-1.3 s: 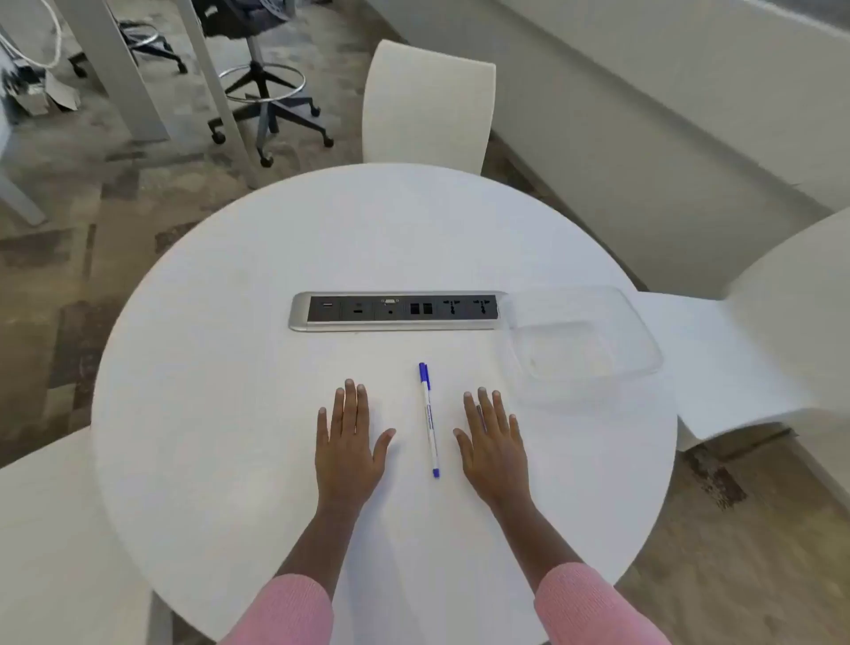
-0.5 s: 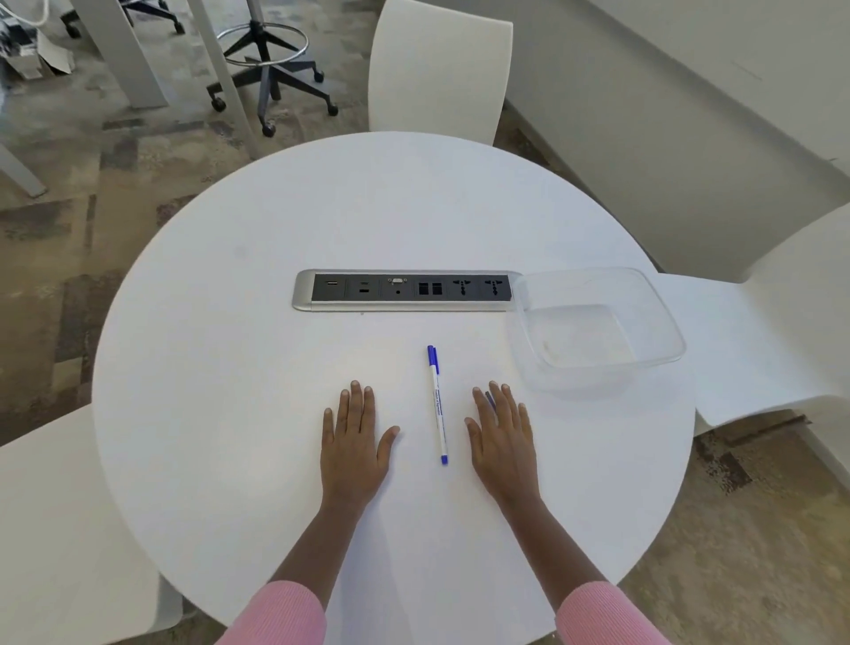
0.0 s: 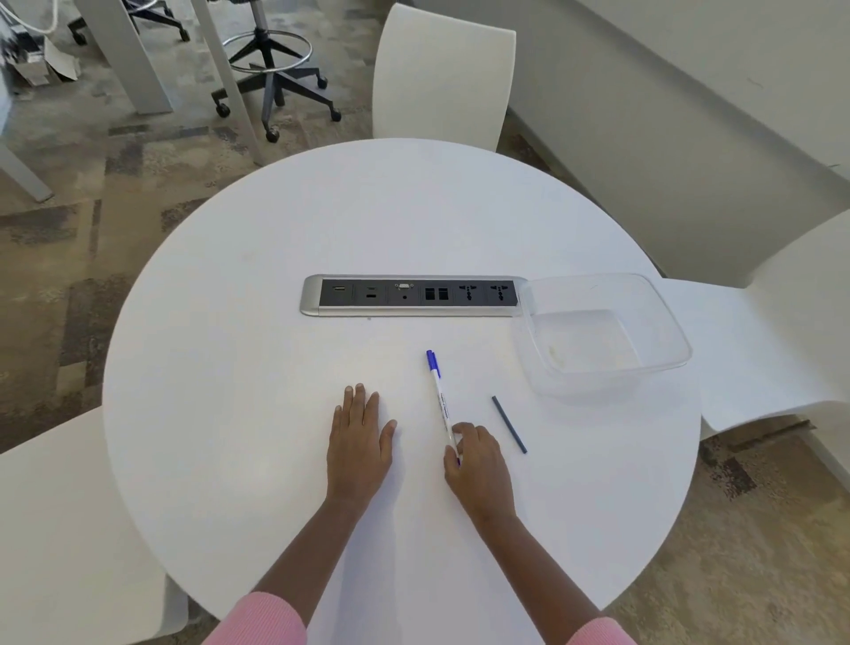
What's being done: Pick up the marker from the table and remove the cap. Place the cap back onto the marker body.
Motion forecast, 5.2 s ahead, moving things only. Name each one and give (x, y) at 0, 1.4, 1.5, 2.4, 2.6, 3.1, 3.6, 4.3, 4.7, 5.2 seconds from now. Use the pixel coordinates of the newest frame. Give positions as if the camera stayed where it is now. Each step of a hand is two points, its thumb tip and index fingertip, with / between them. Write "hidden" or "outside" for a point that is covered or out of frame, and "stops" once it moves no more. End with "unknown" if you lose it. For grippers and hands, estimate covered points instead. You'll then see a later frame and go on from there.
white marker with blue cap: (444, 407) (391, 396) (389, 390) (389, 393) (387, 394) stops
small blue end cap: (458, 460) hidden hidden hidden (462, 406) hidden hidden hidden (460, 413) (459, 412)
left hand: (387, 416)/(370, 390) (412, 388)/(416, 391) (411, 384)/(414, 389) (413, 386)/(417, 392) (409, 387)/(413, 390) (409, 391)/(413, 396) stops
right hand: (453, 447)/(455, 429) (466, 411)/(465, 422) (469, 407)/(461, 424) (474, 406)/(458, 420) (462, 407)/(457, 411) (460, 411)/(454, 433) (470, 411)/(461, 420) (462, 410)/(456, 430) (466, 411)/(463, 411) (455, 415)/(452, 415)

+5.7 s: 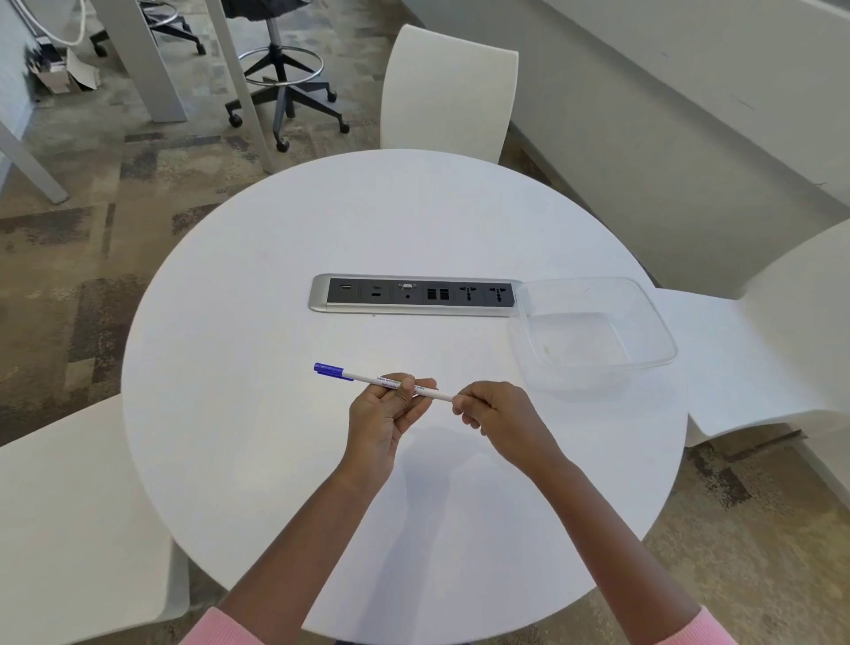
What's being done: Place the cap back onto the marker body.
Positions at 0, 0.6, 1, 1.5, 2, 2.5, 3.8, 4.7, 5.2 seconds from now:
white marker with blue cap: (389, 384) (390, 383) (391, 380) (388, 376) (399, 379) (398, 379) (402, 374) stops
small blue end cap: hidden hidden hidden (461, 389) (467, 389) (472, 390) (477, 384) stops
left hand: (411, 379)/(414, 382) (410, 376)/(415, 380) (412, 375)/(417, 379) (409, 371)/(413, 370) (387, 369)/(394, 369) (383, 369)/(389, 368) (390, 363)/(397, 363) stops
right hand: (459, 398)/(452, 417) (465, 395)/(452, 403) (468, 394)/(462, 400) (466, 388)/(459, 390) (480, 387)/(470, 392) (469, 394)/(469, 396) (475, 390)/(472, 386) (483, 382)/(473, 392) (481, 387)/(480, 390)

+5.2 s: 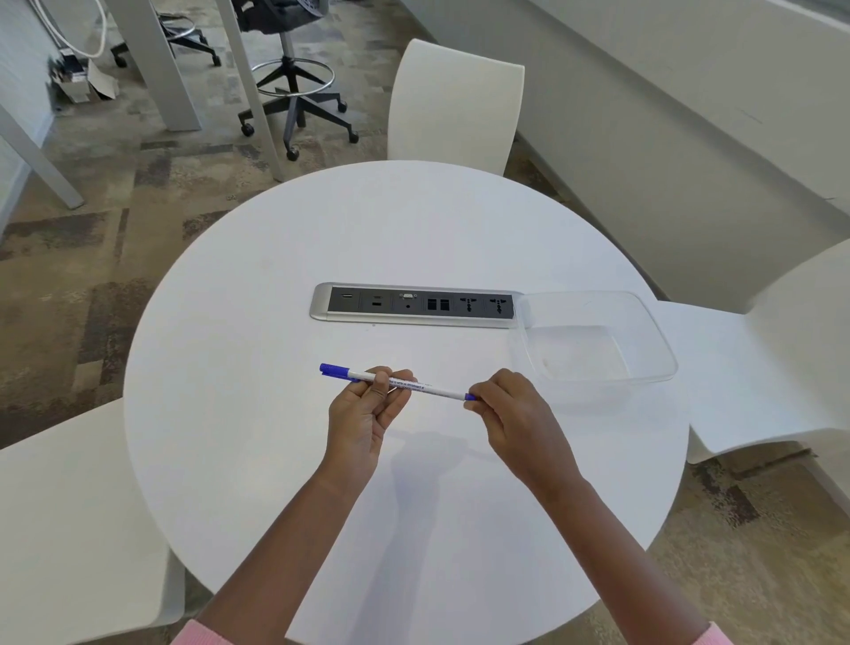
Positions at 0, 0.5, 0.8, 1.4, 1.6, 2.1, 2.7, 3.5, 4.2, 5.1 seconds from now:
right hand: (475, 400)/(474, 403) (468, 401)/(463, 412) (473, 403)/(472, 406) (474, 407)/(474, 408) (476, 408)/(474, 411) (469, 413)/(464, 410) (475, 405)/(469, 422) (470, 410)/(468, 411) (474, 409)/(471, 423) (470, 411)/(469, 408)

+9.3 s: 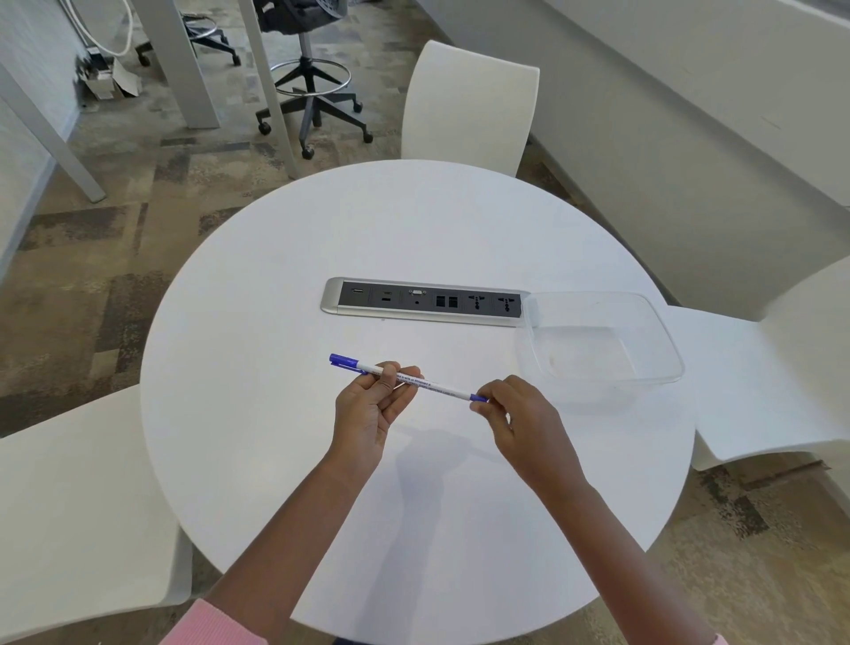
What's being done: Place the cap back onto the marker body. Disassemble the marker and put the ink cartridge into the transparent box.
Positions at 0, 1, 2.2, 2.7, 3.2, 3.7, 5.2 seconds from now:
white marker with blue cap: (408, 379) (393, 377) (371, 382) (397, 395) (452, 383) (457, 394) (483, 339)
small blue end cap: (479, 398) (473, 395) (476, 417) hidden hidden hidden hidden
left hand: (392, 365)/(401, 367) (386, 367)/(392, 368) (365, 376)/(372, 373) (397, 381)/(403, 388) (409, 382)/(407, 380) (395, 430)/(384, 408) (391, 430)/(381, 402)
right hand: (476, 400)/(476, 403) (481, 397)/(477, 399) (481, 428)/(483, 434) (444, 393)/(435, 420) (440, 410)/(439, 411) (451, 410)/(448, 404) (459, 361)/(451, 363)

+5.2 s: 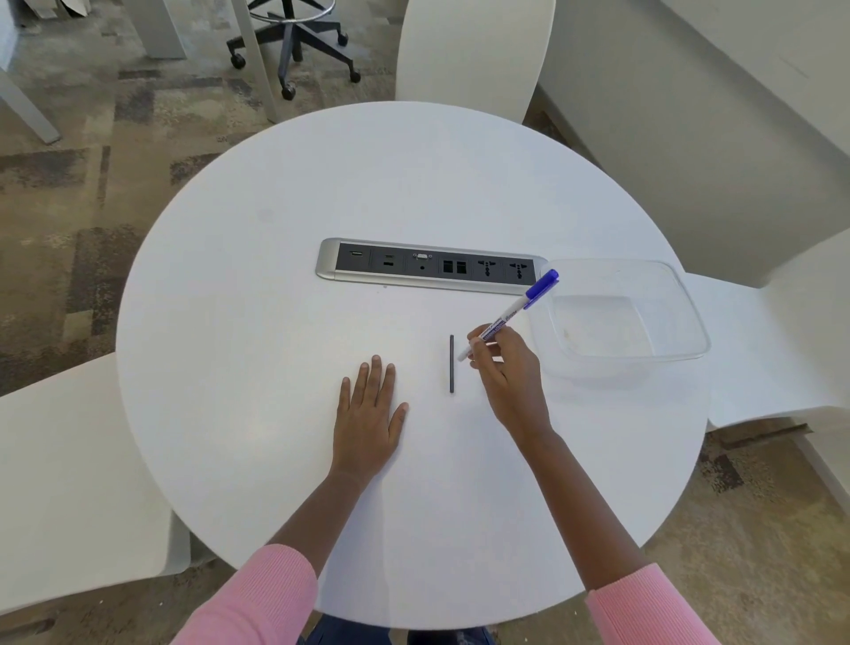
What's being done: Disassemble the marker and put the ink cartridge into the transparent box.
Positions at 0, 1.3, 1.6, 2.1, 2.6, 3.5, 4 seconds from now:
white marker with blue cap: (507, 315) (467, 371) (470, 379) stops
dark ink cartridge: (452, 364) (452, 364) (446, 357) (453, 336) (591, 294) (595, 324) (595, 324)
left hand: (399, 408)/(386, 376) (397, 405)/(385, 367) (394, 385)/(382, 348) (400, 385)/(388, 349) (429, 374)/(417, 340) (438, 379)/(417, 349) (428, 379)/(417, 344)
right hand: (478, 338)/(468, 340) (466, 385)/(471, 383) (445, 361)/(454, 356) (463, 345)/(458, 336) (610, 293)/(599, 292) (615, 303)/(602, 299) (521, 354)/(512, 353)

